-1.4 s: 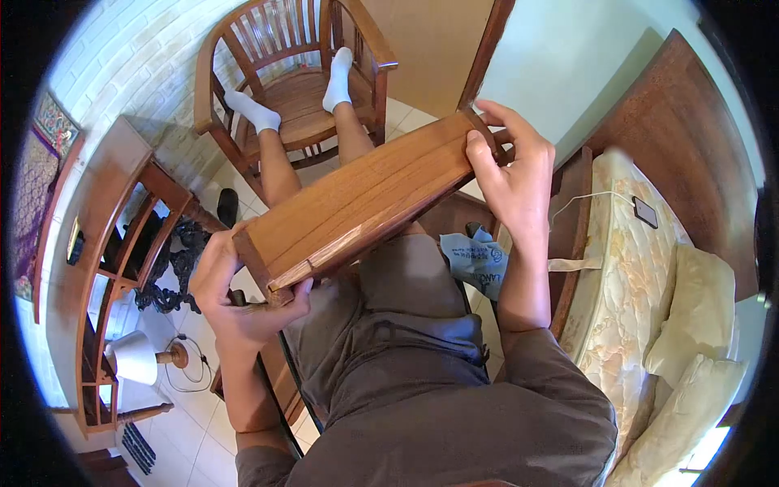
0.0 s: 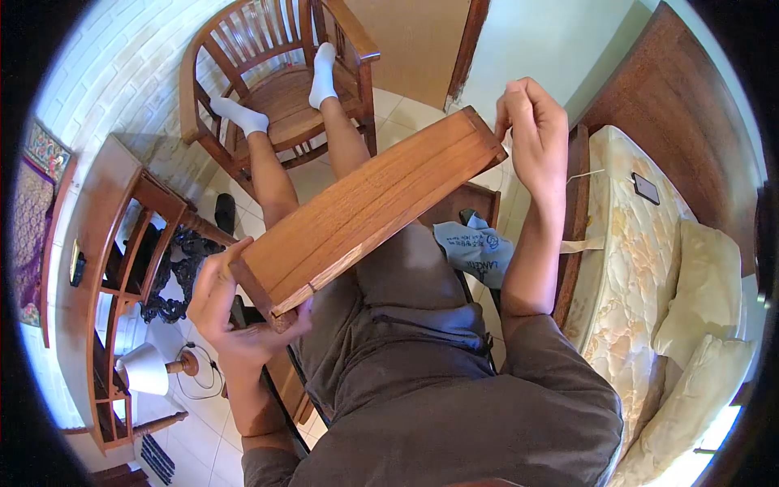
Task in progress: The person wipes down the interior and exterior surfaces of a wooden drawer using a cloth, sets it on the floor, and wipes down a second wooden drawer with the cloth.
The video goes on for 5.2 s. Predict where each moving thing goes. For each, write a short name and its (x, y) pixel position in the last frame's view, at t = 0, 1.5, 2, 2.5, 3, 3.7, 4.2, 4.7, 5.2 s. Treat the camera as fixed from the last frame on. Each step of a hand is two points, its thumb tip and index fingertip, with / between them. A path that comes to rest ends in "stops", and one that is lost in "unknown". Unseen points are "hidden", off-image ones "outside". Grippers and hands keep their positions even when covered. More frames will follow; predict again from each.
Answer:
wooden drawer: (369, 209) (361, 209) (345, 214) (291, 228) (328, 190) (318, 208) (229, 266) (260, 293) (240, 314)
blue cleaning cloth: (475, 250) (475, 250) (475, 250) (538, 187) (224, 276) (222, 253) (221, 230) (234, 263) (250, 276)
left hand: (299, 294)/(253, 251) (286, 289)/(246, 242) (283, 283)/(242, 235) (272, 265)/(232, 224) (261, 264)/(225, 226) (259, 263)/(216, 216) (243, 315)/(154, 224) (254, 289)/(226, 235) (266, 287)/(229, 237)
right hand: (507, 89)/(498, 101) (537, 79)/(543, 105) (471, 181)/(483, 140) (545, 155)/(549, 146) (291, 274)/(236, 257) (403, 158)/(412, 117) (278, 244)/(249, 161) (288, 260)/(259, 228) (324, 272)/(299, 264)

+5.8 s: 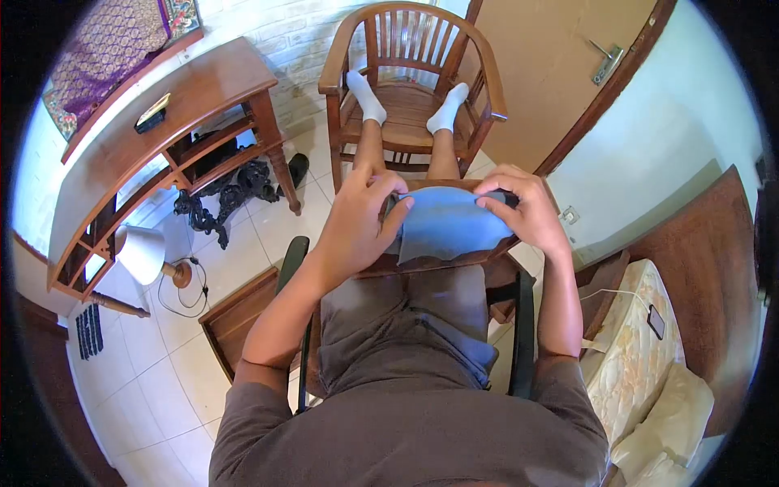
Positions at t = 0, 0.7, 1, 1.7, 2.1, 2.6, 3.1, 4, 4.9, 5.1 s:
wooden drawer: (441, 226) (441, 226) (441, 226) (441, 226) (428, 226) (428, 225) (438, 224) (425, 226) (444, 222) (433, 220)
blue cleaning cloth: (448, 224) (450, 250) (450, 242) (456, 255) (538, 264) (405, 219) (397, 204) (475, 203) (519, 202) (519, 196)
left hand: (408, 202)/(398, 190) (400, 195)/(391, 199) (402, 210)/(394, 215) (399, 210)/(383, 217) (376, 239)/(381, 176) (359, 242)/(372, 178) (354, 234)/(356, 202) (354, 242)/(359, 202) (361, 238)/(357, 198) (363, 236)/(354, 196)
right hand: (481, 205)/(485, 195) (496, 236)/(502, 210) (504, 236)/(512, 222) (525, 227)/(499, 233) (622, 259)/(592, 248) (420, 234)/(437, 181) (355, 240)/(351, 184) (423, 227)/(445, 179) (517, 179)/(535, 163) (475, 183)/(512, 165)

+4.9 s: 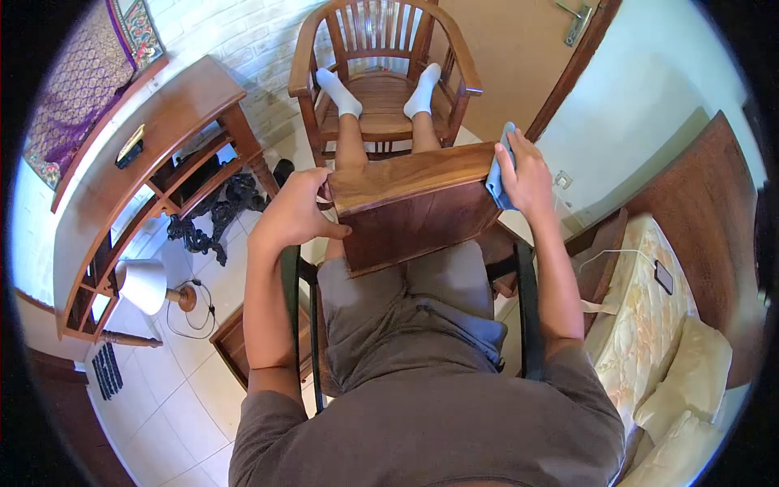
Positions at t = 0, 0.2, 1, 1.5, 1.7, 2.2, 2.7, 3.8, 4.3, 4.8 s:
wooden drawer: (424, 205) (413, 205) (423, 209) (424, 206) (425, 197) (415, 196) (401, 191) (408, 193) (399, 189) (378, 181)
blue cleaning cloth: (500, 173) (499, 167) (504, 170) (507, 211) (522, 211) (429, 180) (509, 180) (390, 177) (393, 155) (460, 118)
left hand: (345, 233)/(336, 195) (346, 231)/(332, 193) (350, 241)/(332, 204) (338, 241)/(329, 196) (308, 256)/(304, 184) (359, 262)/(352, 145) (343, 234)/(348, 166) (329, 227)/(321, 163) (347, 230)/(320, 160) (339, 226)/(309, 159)
right hand: (497, 150)/(514, 132) (453, 161)/(490, 137) (489, 182)/(496, 153) (526, 177)/(517, 164) (540, 192)/(530, 142) (363, 262)/(376, 150) (541, 167)/(537, 155) (302, 225)/(316, 188) (339, 235)/(353, 148) (426, 164)/(465, 108)

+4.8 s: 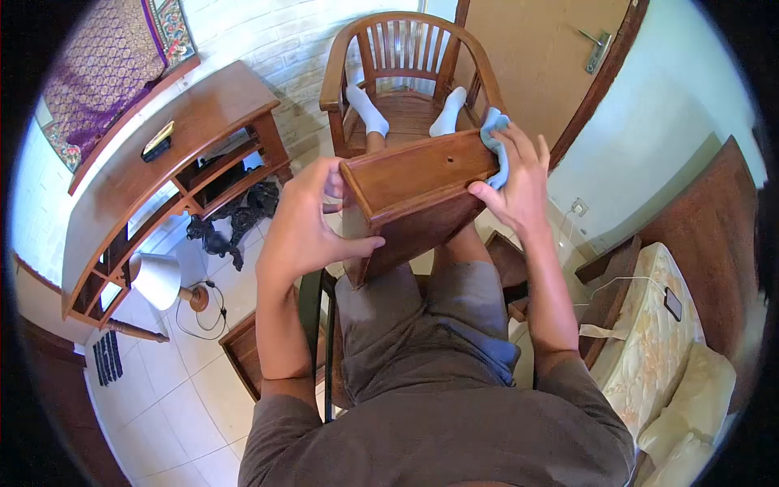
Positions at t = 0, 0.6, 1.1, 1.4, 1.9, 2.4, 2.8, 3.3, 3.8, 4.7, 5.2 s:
wooden drawer: (420, 201) (441, 208) (421, 200) (422, 205) (416, 205) (421, 197) (414, 202) (431, 265) stops
blue cleaning cloth: (494, 146) (434, 186) (495, 143) (465, 185) (475, 152) (481, 211) (494, 206) (490, 252) (503, 257) (410, 284) (407, 262)
left hand: (378, 240)/(353, 174) (383, 244)/(371, 163) (364, 235)/(354, 155) (369, 238)/(359, 159) (365, 235)/(355, 155) (356, 233)/(343, 153) (324, 157)/(294, 124) (384, 199)/(380, 198) (377, 209)/(370, 215) stops
right hand: (461, 187)/(498, 136) (381, 250)/(398, 195) (481, 184)/(501, 143) (394, 252)/(431, 182) (438, 206)/(462, 147) (506, 174)/(504, 162) (495, 153)/(489, 167) (474, 211)/(476, 226) (506, 229)/(497, 238) (380, 320)/(383, 262) (385, 269)/(378, 243)

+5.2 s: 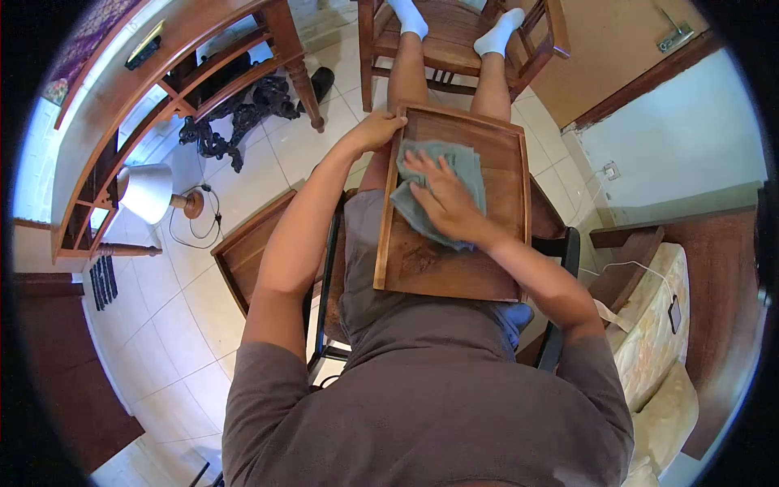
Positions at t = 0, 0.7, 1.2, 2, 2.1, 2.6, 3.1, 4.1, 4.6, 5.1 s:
blue cleaning cloth: (438, 191) (426, 152) (459, 155) (507, 268) (506, 258) (456, 175) (494, 259) (461, 256) (502, 203) (503, 200)
left hand: (406, 120)/(402, 127) (392, 89)/(402, 95) (403, 87)/(404, 103) (408, 114)/(400, 99) stops
right hand: (410, 196)/(405, 161) (397, 151)/(399, 113) (436, 159)/(431, 123) (484, 282)/(515, 235) (484, 265)/(516, 217) (428, 171)/(442, 133) (469, 274)/(472, 227) (463, 301)/(446, 265) (485, 200)/(499, 171) (490, 196)/(501, 168)

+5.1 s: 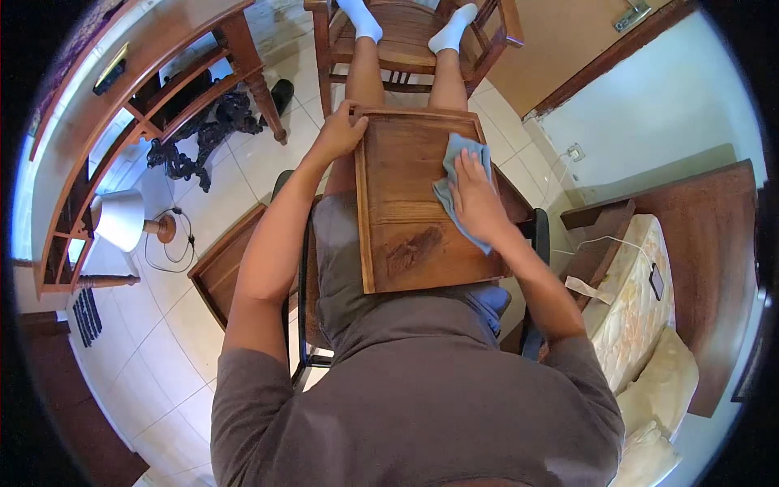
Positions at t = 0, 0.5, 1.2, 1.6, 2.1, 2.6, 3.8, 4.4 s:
wooden drawer: (426, 198) (423, 198) (435, 196) (454, 162) (73, 137) (178, 301) (228, 286) (234, 284)
blue cleaning cloth: (465, 189) (555, 272) (533, 274) (531, 276) (525, 274) (528, 281) stops
left hand: (366, 118)/(355, 104) (364, 117)/(349, 110) (383, 139)/(377, 154) (438, 89)/(418, 70) unknown
right hand: (452, 186)/(460, 159) (572, 259)/(562, 248) (511, 275)/(546, 229) (510, 273)/(547, 228) (514, 273)/(545, 226) (516, 269)/(542, 224) stops

